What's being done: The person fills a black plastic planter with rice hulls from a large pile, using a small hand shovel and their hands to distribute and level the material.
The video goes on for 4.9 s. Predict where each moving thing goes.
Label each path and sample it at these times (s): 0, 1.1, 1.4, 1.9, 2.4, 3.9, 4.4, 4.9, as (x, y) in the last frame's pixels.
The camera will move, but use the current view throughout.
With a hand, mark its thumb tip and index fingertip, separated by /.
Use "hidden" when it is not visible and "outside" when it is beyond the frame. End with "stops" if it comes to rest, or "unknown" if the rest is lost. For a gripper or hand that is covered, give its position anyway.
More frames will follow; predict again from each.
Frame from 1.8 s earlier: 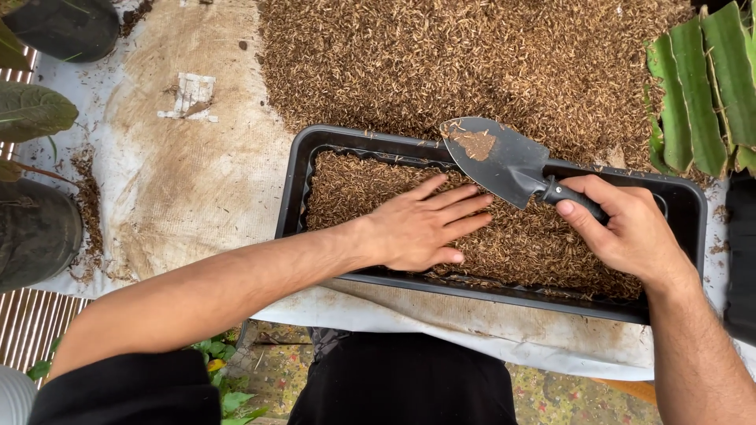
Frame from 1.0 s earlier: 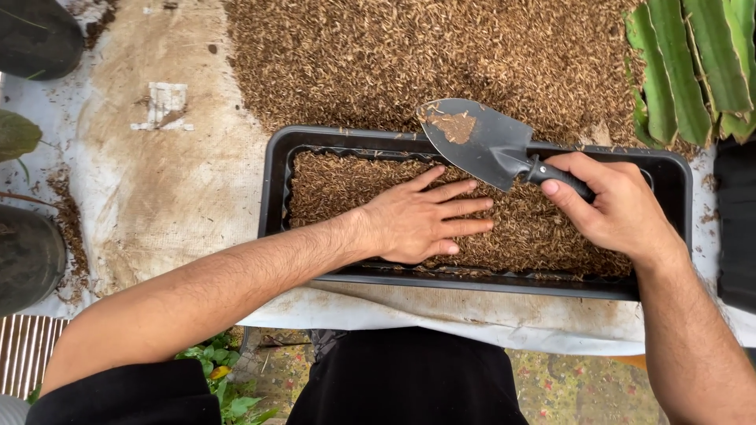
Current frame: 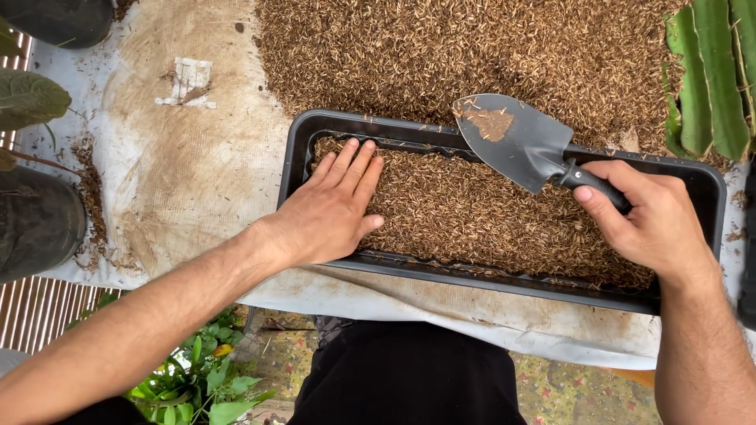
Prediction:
small dark metal hand shovel: (537, 152) (541, 147) (537, 153) (609, 159) (753, 234) (664, 195) (728, 195) (647, 196)
black rectangular plastic planter: (499, 213) (499, 213) (499, 213) (499, 213) (499, 213) (469, 196) (463, 199) (455, 197)
left hand: (383, 218)/(382, 159) (426, 234)/(456, 194) (437, 240)/(468, 199) (465, 248)/(497, 206) (501, 229)/(487, 214) (458, 151)/(483, 124) (461, 147)/(486, 120) (459, 146)/(473, 123)
right hand: (582, 192)/(584, 175) (584, 189)/(586, 173) (583, 192)/(587, 171) (688, 195)/(714, 172) outside (738, 168)/(706, 168) outside (711, 190)/(692, 186)

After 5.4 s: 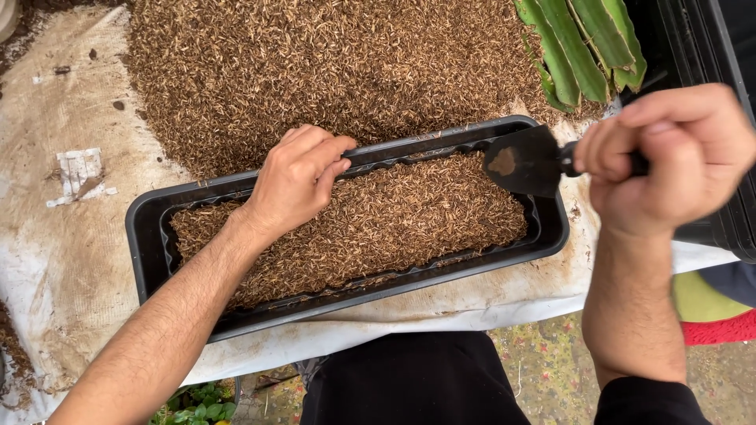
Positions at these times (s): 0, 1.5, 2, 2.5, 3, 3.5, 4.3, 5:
small dark metal hand shovel: (550, 161) (507, 174) (505, 176) (507, 173) (480, 180) (499, 174) (455, 186) (436, 188)
left hand: (346, 163)/(351, 143) (360, 165)/(363, 143) stops
right hand: (649, 127)/(629, 122) (555, 150)/(536, 152) (564, 152)/(552, 149) (564, 143)/(547, 145) (524, 157)/(511, 160) (569, 144)/(558, 145) (489, 162)/(469, 171) (467, 165)/(445, 175)

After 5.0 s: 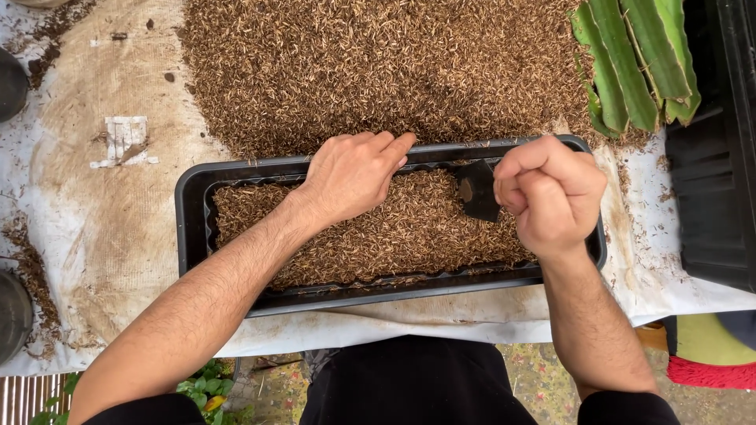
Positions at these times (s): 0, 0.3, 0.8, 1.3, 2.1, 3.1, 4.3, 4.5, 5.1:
small dark metal hand shovel: (488, 190) (495, 190) (499, 190) (501, 191) (463, 196) (447, 198) (465, 196) (435, 203) (445, 211)
left hand: (400, 155)/(410, 137) (399, 157)/(412, 133) (400, 157)/(413, 134) (400, 156)/(413, 131) (403, 151)/(411, 138) (403, 152)/(410, 137) (392, 157)/(398, 136) (393, 162)/(394, 141) (395, 156)/(380, 151)
right hand: (523, 170)/(500, 178) (539, 174)/(519, 177) (552, 171)/(536, 177) (554, 169)/(534, 175) (496, 172)/(475, 191) (479, 170)/(459, 184) (536, 161)/(514, 167) (481, 163)/(463, 176) (508, 173)/(483, 187)

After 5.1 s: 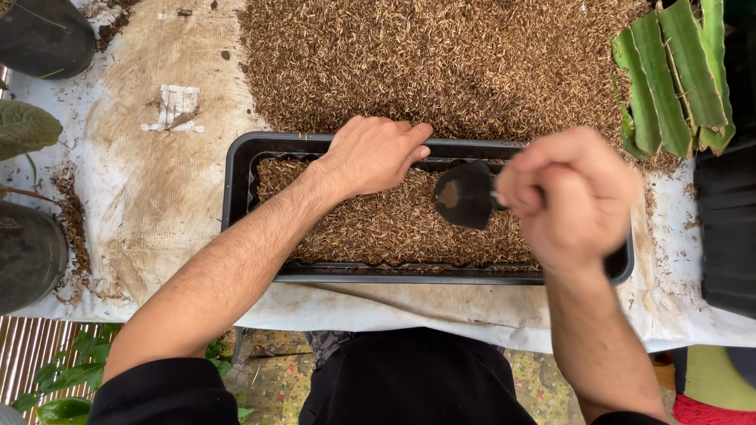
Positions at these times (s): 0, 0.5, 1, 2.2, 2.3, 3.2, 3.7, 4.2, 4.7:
small dark metal hand shovel: (481, 197) (466, 238) (475, 235) (538, 249) (529, 244) (563, 247) (518, 238) (578, 247) (527, 236)
right hand: (546, 166)/(522, 175) (515, 226)/(496, 244) (534, 218)/(512, 225) (607, 262)/(597, 264) (585, 255)/(574, 260) (643, 260)/(632, 266) (558, 248)/(543, 264) (655, 261)/(646, 265) (570, 240)/(556, 253)

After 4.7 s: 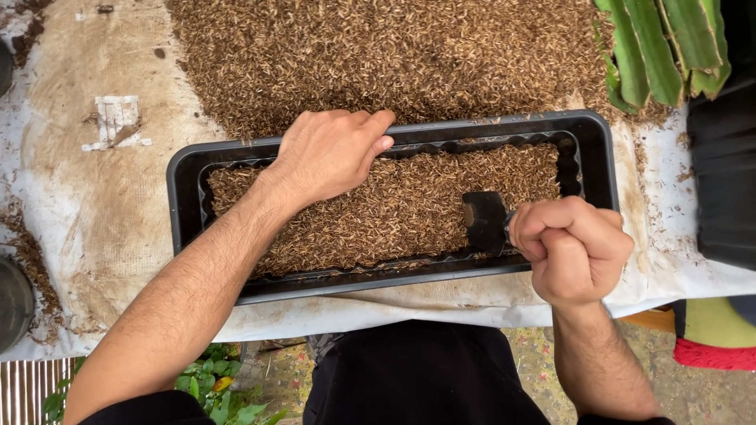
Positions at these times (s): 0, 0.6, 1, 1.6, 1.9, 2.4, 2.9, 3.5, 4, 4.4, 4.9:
small dark metal hand shovel: (496, 223) (540, 226) (519, 218) (561, 226) (542, 220) (619, 226) (571, 213) (596, 220) (599, 217) (598, 213) (632, 215)
right hand: (542, 223)/(527, 239) (598, 230)/(588, 244) (567, 224)/(557, 235) (624, 232)/(606, 245) (588, 223)/(577, 232) (718, 241)/(709, 259) (627, 215)/(614, 223) (668, 225)/(656, 228) (692, 221)/(680, 225) (683, 219)/(672, 221) (746, 241)/(731, 245)

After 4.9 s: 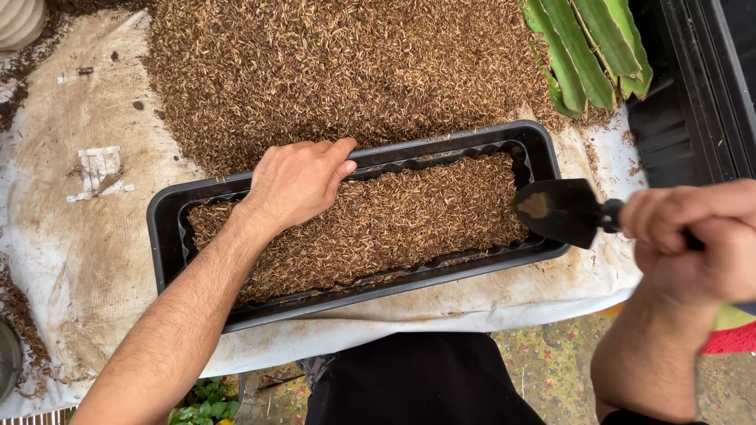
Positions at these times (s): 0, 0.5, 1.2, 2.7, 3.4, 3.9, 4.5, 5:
small dark metal hand shovel: (582, 214) (555, 221) (544, 191) (574, 197) (515, 199) (519, 199) (532, 199) (490, 202)
right hand: (681, 227)/(669, 232) (609, 225)/(603, 230) (593, 186)/(578, 190) (668, 205)/(660, 216) (565, 193)/(545, 197) (579, 192)/(568, 195) (608, 195)/(599, 197) (534, 196)/(526, 199)

